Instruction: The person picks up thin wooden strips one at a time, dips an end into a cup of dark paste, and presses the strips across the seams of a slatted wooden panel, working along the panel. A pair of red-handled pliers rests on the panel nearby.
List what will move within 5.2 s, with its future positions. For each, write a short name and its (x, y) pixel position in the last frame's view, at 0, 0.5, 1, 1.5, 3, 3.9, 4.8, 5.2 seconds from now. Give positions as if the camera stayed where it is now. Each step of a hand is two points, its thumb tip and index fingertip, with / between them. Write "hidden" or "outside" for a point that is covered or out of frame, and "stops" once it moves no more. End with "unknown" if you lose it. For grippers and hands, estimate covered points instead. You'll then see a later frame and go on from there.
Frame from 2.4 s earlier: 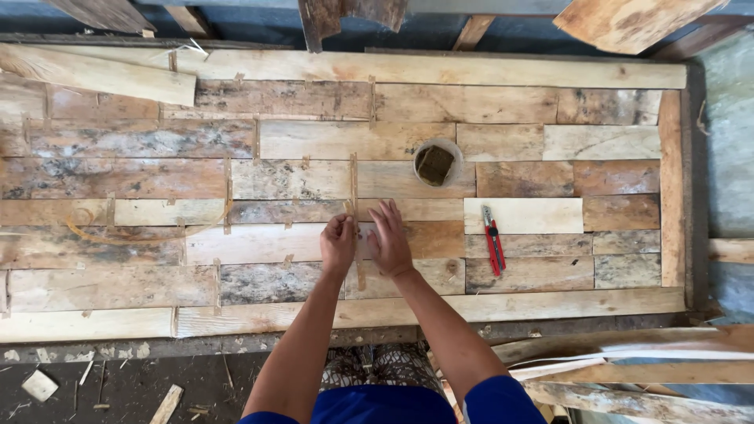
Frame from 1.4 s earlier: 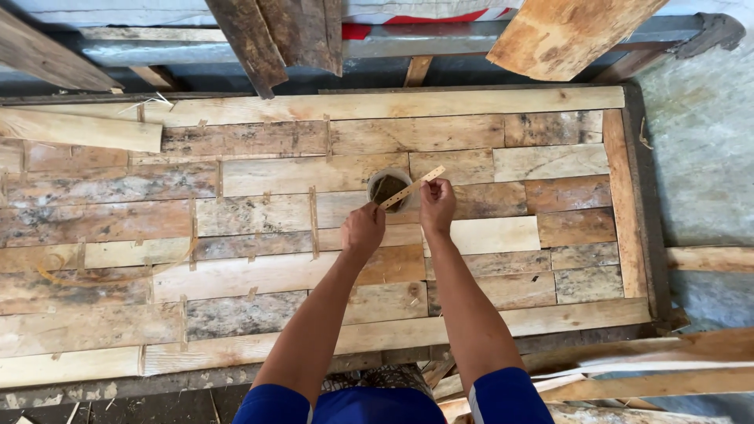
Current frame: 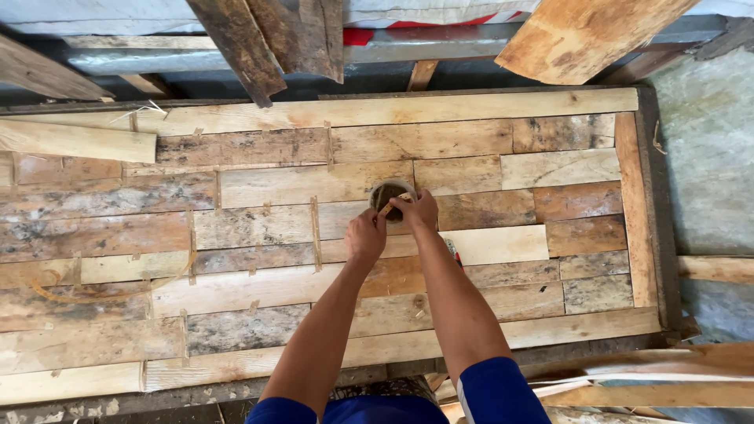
thin tan strip: (395, 204) (370, 234) (369, 232) (369, 238) (320, 340) stops
left hand: (381, 213)/(377, 223) (347, 257)/(351, 268) (344, 263)/(347, 272) (346, 274)/(351, 276) (319, 386)/(322, 386) (306, 340)/(309, 308) (298, 343)/(317, 307) (300, 342)/(317, 309)
right hand: (391, 201)/(413, 197) (392, 201)/(412, 203) (402, 192)/(407, 194) (392, 203)/(397, 204) (322, 299)/(328, 296) (321, 302)/(326, 300) (319, 298)/(323, 295) (320, 294)/(325, 289)

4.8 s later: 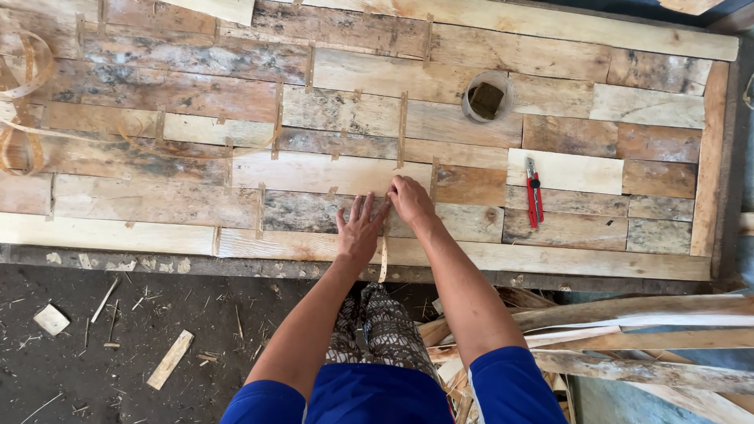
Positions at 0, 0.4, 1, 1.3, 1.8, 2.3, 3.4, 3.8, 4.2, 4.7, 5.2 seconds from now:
right hand: (389, 192)/(394, 190) (392, 189)/(398, 185) (387, 191)/(403, 189) (386, 198)/(406, 195) (389, 212)/(403, 196) (387, 218)/(404, 196) (383, 244)/(399, 197) (388, 231)/(406, 210) (381, 245)/(403, 215) (382, 209)/(407, 213) (383, 193)/(406, 214)

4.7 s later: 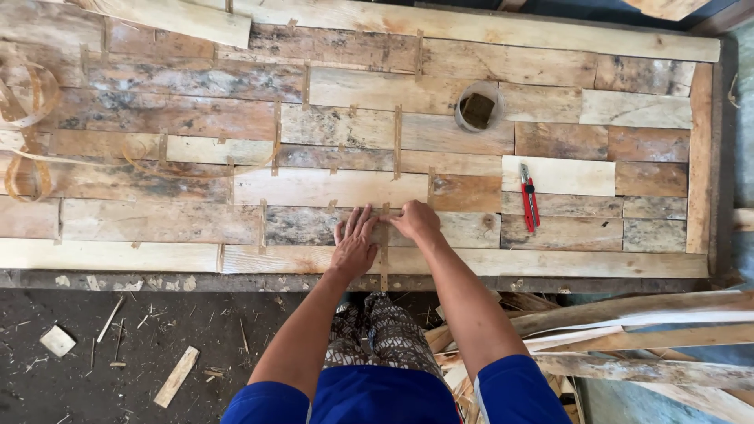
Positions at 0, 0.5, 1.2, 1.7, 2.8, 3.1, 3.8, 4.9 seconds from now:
short thin tan strip: hidden hidden hidden hidden hidden hidden (358, 242) (373, 235)
left hand: (376, 245)/(375, 215) (376, 245)/(374, 214) (378, 245)/(375, 216) (389, 277)/(371, 274) (394, 276)/(390, 277) (408, 295)/(404, 295) (368, 248)/(360, 248) (379, 237)/(374, 238)
right hand: (380, 219)/(405, 222) (380, 203)/(404, 223) (382, 253)/(400, 232) (381, 239)/(399, 234) (375, 255)/(397, 222) (378, 255)/(399, 220) (381, 240)/(401, 234) (393, 233)/(405, 235)

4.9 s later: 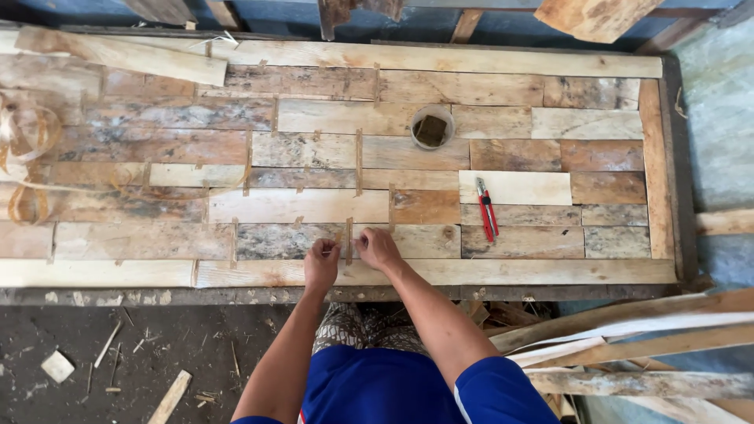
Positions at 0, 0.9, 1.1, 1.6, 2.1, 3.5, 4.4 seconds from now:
short thin tan strip: (333, 244) (343, 220) (346, 219) (362, 214) (390, 194) (430, 170) (432, 161)
left hand: (339, 245)/(335, 247) (341, 222)/(339, 222) (342, 224)/(340, 223) (359, 219)/(359, 219) (388, 203)/(385, 202) (421, 174)/(419, 174) (412, 168)/(413, 173)
right hand: (353, 241)/(364, 243) (347, 239)/(355, 242) (350, 239)/(357, 241) (366, 241)/(366, 244) (428, 167)/(432, 168) (434, 167)/(437, 171) (440, 157)/(447, 154)

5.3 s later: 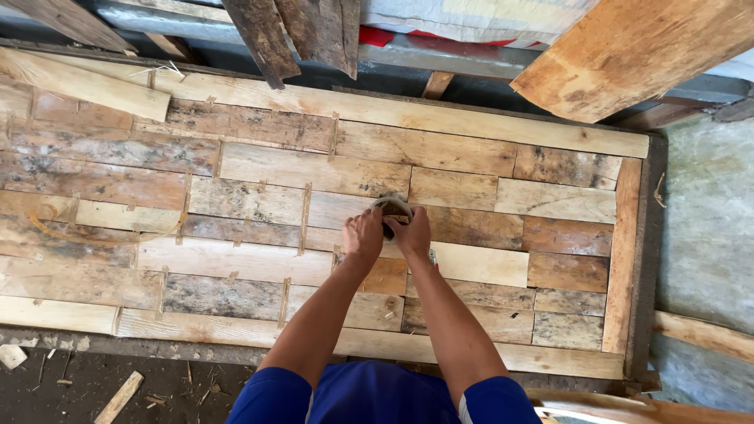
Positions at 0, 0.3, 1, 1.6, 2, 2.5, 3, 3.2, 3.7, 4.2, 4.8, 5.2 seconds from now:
short thin tan strip: (395, 218) (396, 217) (397, 219) (385, 221) (387, 201) (421, 139) (425, 122) (424, 123) (423, 126) stops
left hand: (374, 222)/(376, 219) (374, 226)/(376, 215) (378, 224)/(377, 213) (374, 230)/(373, 219) (380, 205)/(379, 201) (418, 152)/(416, 157) (423, 134)/(422, 143) (422, 135)/(421, 145) (421, 136)/(422, 144) (425, 135)/(424, 145) (445, 144)/(442, 151) (423, 138)/(418, 142)
right hand: (385, 217)/(406, 212) (386, 218)/(407, 213) (384, 218)/(408, 213) (393, 211)/(407, 217) (411, 202)/(415, 211) (442, 149)/(443, 153) (432, 105)/(437, 105) (427, 109)/(436, 110) (423, 113)/(436, 115) (419, 123)/(439, 115) stops

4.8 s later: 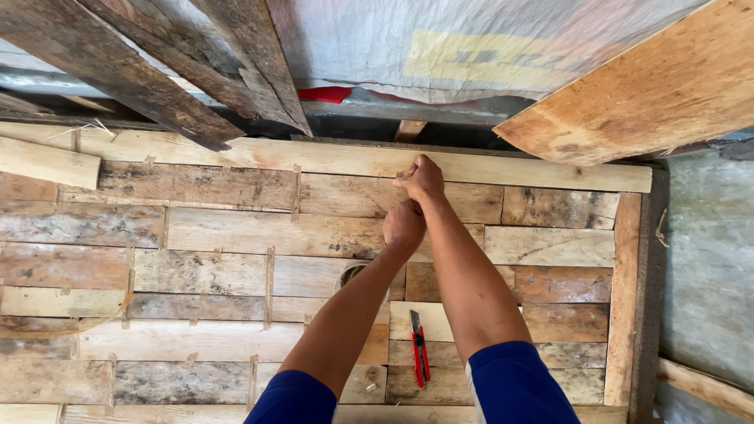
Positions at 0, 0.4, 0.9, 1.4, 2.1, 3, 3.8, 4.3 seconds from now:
short thin tan strip: (399, 193) (397, 197) (341, 208) (343, 223) (345, 239) (389, 232) stops
plastic cup with dark contents: (360, 285) (360, 285) (360, 285) (360, 285) (364, 289) (366, 319) stops
left hand: (423, 209)/(421, 215) (399, 206)/(393, 208) (341, 214)/(343, 217) (342, 228)/(342, 232) (345, 245)/(348, 248) (390, 236)/(390, 242) (389, 230)/(390, 237) (389, 230)/(391, 237)
right hand: (394, 183)/(415, 172) (395, 181)/(414, 174) (400, 168)/(414, 174) (380, 203)/(387, 204) (374, 277)/(377, 267) (404, 229)/(407, 228) (391, 217)/(405, 223) (391, 217)/(407, 224)

